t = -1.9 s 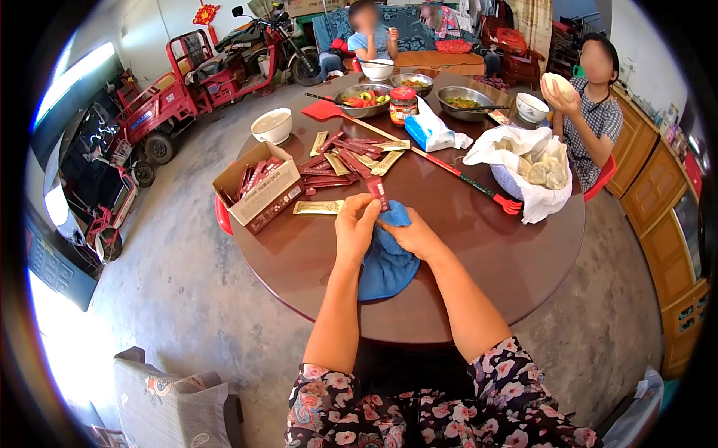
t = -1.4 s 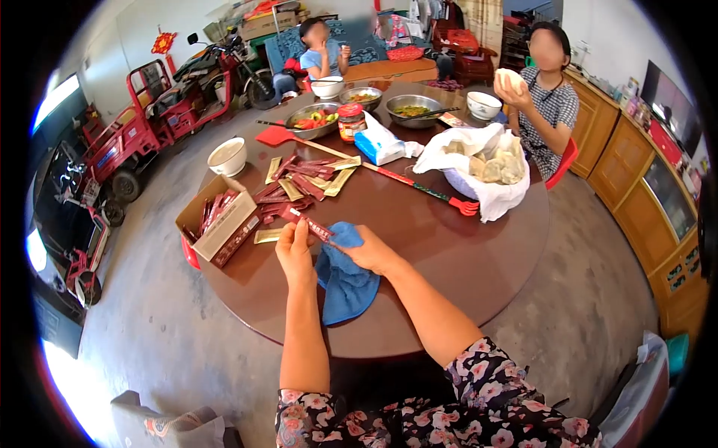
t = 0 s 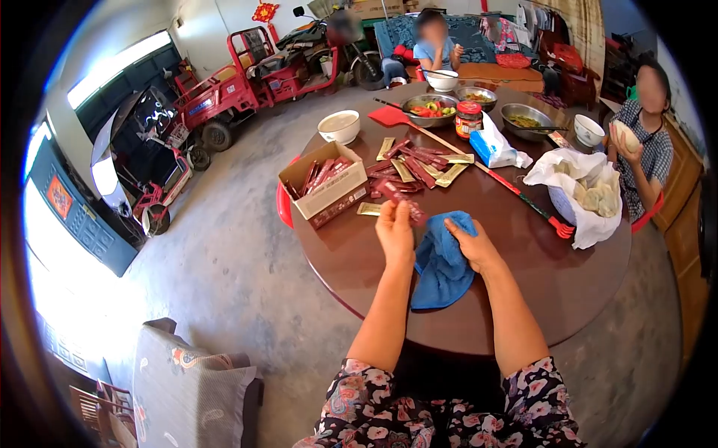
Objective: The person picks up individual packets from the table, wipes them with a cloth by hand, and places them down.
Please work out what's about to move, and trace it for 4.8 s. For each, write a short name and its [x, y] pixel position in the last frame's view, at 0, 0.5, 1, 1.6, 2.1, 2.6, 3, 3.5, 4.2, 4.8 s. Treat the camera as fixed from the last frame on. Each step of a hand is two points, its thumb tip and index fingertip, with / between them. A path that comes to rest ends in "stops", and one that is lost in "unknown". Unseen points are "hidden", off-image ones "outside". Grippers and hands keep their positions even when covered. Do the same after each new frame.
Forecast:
blue cloth: [442, 263] [451, 252] [451, 251] [450, 250] [454, 250] [456, 250] [454, 258] [454, 260] [459, 256] [453, 260]
dark red stick packet: hidden hidden hidden hidden [425, 187] [423, 175] [455, 195] [466, 201] [467, 220] [466, 201]
gold stick packet: [403, 170] [403, 170] [403, 165] [412, 176] [410, 175] [412, 179] stops
left hand: [405, 202]/[408, 201] [323, 153]/[322, 141] [414, 185]/[413, 167] [429, 198]/[424, 194] [425, 206]/[415, 193] [428, 198]/[423, 199] [445, 213]/[446, 218] [450, 218]/[451, 221] [458, 228]/[457, 235] [451, 220]/[451, 224]
right hand: [443, 222]/[440, 230] [478, 198]/[462, 204] [482, 197]/[468, 203] [479, 198]/[465, 205] [484, 196]/[465, 203] [486, 194]/[469, 200] [468, 206]/[461, 209] [465, 217]/[465, 207] [492, 197]/[491, 202] [458, 217]/[456, 211]

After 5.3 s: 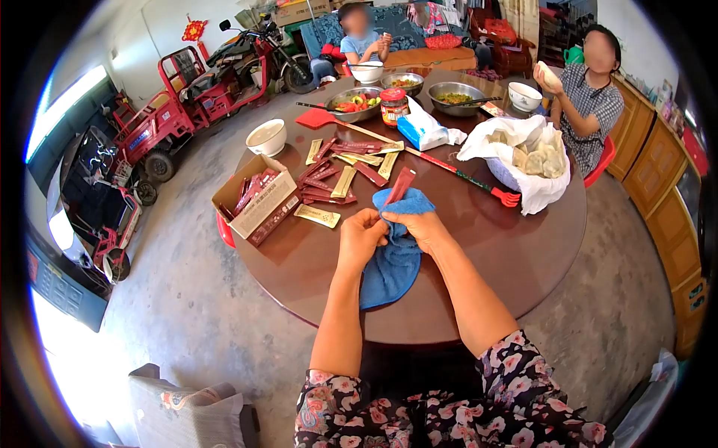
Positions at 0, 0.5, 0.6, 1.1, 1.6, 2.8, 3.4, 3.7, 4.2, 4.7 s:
dark red stick packet: [397, 190] [397, 213] [399, 212] [393, 191] [391, 199] [360, 202] [357, 201] [347, 201] [349, 196] [347, 194]
left hand: [385, 221]/[386, 223] [397, 226]/[393, 232] [396, 228]/[392, 233] [396, 224]/[393, 230] [366, 202]/[372, 210] [366, 203]/[370, 205] [365, 206]/[372, 205] [354, 204]/[363, 204] [360, 204]/[368, 204] [359, 203]/[369, 205]
right hand: [385, 214]/[387, 205] [415, 185]/[415, 187] [422, 180]/[421, 184] [395, 200]/[392, 199] [391, 207]/[388, 211] [373, 216]/[379, 227] [372, 218]/[373, 220] [372, 220]/[374, 228] [371, 220]/[373, 218] [371, 217]/[368, 216]

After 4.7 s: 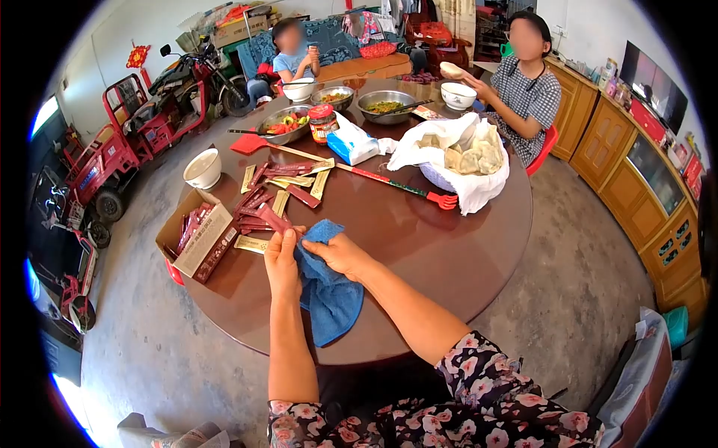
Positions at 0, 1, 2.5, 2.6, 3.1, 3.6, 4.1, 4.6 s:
blue cloth: [330, 286] [327, 282] [330, 269] [331, 269] [332, 268] [331, 272] [337, 281] [339, 274]
dark red stick packet: [303, 196] [303, 196] hidden hidden [293, 185] [300, 216] [328, 214] [334, 225]
gold stick packet: [279, 204] [279, 204] [273, 214] [273, 217] [274, 235] [276, 256] stops
left hand: [289, 230]/[300, 231] [163, 225]/[161, 214] [311, 202]/[307, 194] [310, 207]/[306, 201] [291, 195]/[289, 186] [297, 227]/[300, 224] [320, 232]/[316, 224] [331, 237]/[333, 235]
right hand: [304, 242]/[301, 242] [312, 229]/[309, 243] [336, 203]/[327, 218] [337, 203]/[327, 218] [344, 199]/[333, 212] [337, 206]/[330, 220] [326, 224]/[326, 220] [346, 203]/[346, 200]

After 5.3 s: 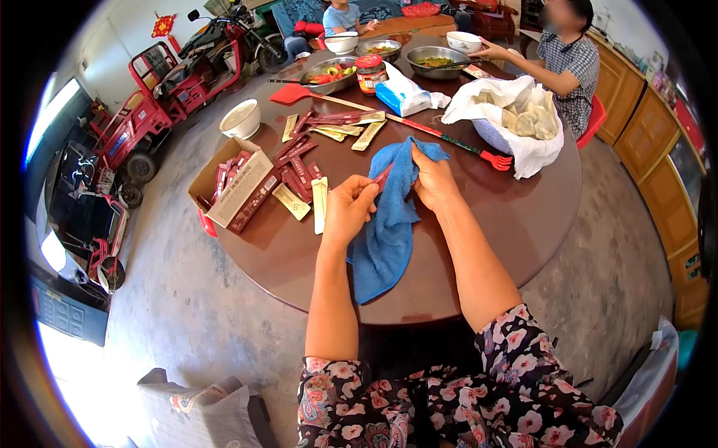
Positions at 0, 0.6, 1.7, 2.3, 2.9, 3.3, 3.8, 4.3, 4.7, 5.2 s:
blue cloth: [387, 222] [387, 221] [387, 228] [386, 230] [379, 238] [376, 240] [381, 237] [379, 243] [378, 241] [381, 231]
dark red stick packet: [384, 175] [379, 171] [394, 154] [384, 147] [344, 170] [326, 177] [338, 164] [329, 178] [320, 175] [338, 164]
left hand: [376, 186]/[378, 188] [372, 182]/[374, 185] [379, 189]/[373, 174] [377, 191]/[362, 159] [350, 173]/[355, 176] [317, 172]/[327, 172] [353, 173]/[360, 170] [326, 173]/[335, 172] [328, 171]/[343, 173] [332, 174]/[345, 176]
right hand: [411, 141]/[409, 151] [403, 145]/[402, 148] [386, 164]/[385, 162] [375, 171]/[374, 172] [366, 192]/[362, 193] [358, 193]/[363, 201] [363, 182]/[361, 188] [355, 201]/[356, 203] [355, 197]/[358, 202] [381, 155]/[374, 182]

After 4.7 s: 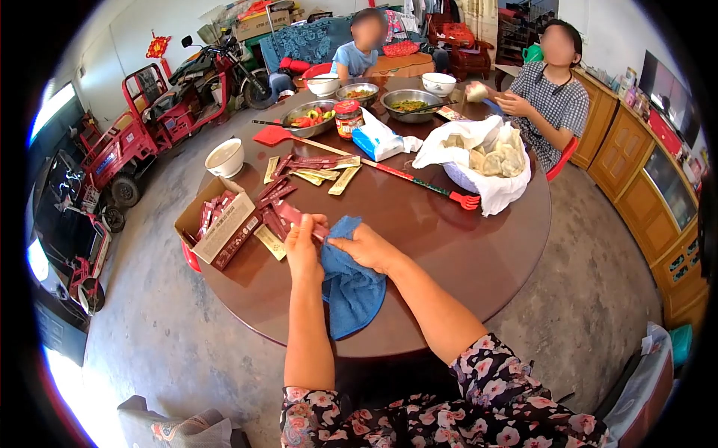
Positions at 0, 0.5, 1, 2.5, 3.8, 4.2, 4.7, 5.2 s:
blue cloth: [352, 281] [354, 272] [359, 273] [361, 268] stops
dark red stick packet: [298, 220] [315, 210] [353, 218] [353, 219] [259, 190] [208, 207] hidden hidden
left hand: [306, 216]/[320, 218] [310, 219]/[321, 221] [350, 232]/[352, 235] [347, 233]/[348, 240] [252, 221]/[253, 214] [202, 204]/[197, 194] [319, 224]/[303, 216] [315, 213]/[314, 208]
right hand: [330, 241]/[333, 245] [354, 202]/[348, 226] [355, 207]/[359, 219] [372, 197]/[372, 203] [380, 189]/[369, 199] stops

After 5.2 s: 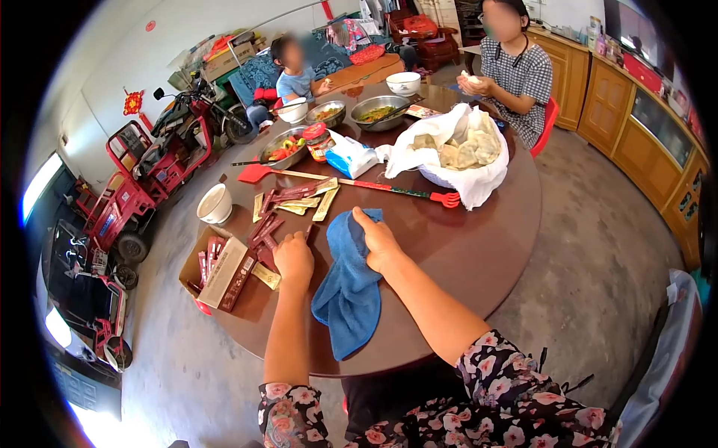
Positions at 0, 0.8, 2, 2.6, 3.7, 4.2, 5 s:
dark red stick packet: [309, 233] [317, 230] [323, 238] [313, 234] [348, 218] [336, 244] [338, 219]
left hand: [302, 243]/[300, 239] [310, 245]/[311, 235] [315, 243]/[318, 236] [305, 246]/[305, 244] [334, 251]/[334, 251] [335, 255]/[334, 255] [330, 253]/[328, 252]
right hand: [356, 206]/[349, 221] [343, 220]/[336, 231] [332, 240]/[326, 245] [337, 229]/[329, 238] [341, 230]/[340, 231] [341, 230]/[340, 231] [333, 235]/[332, 243]

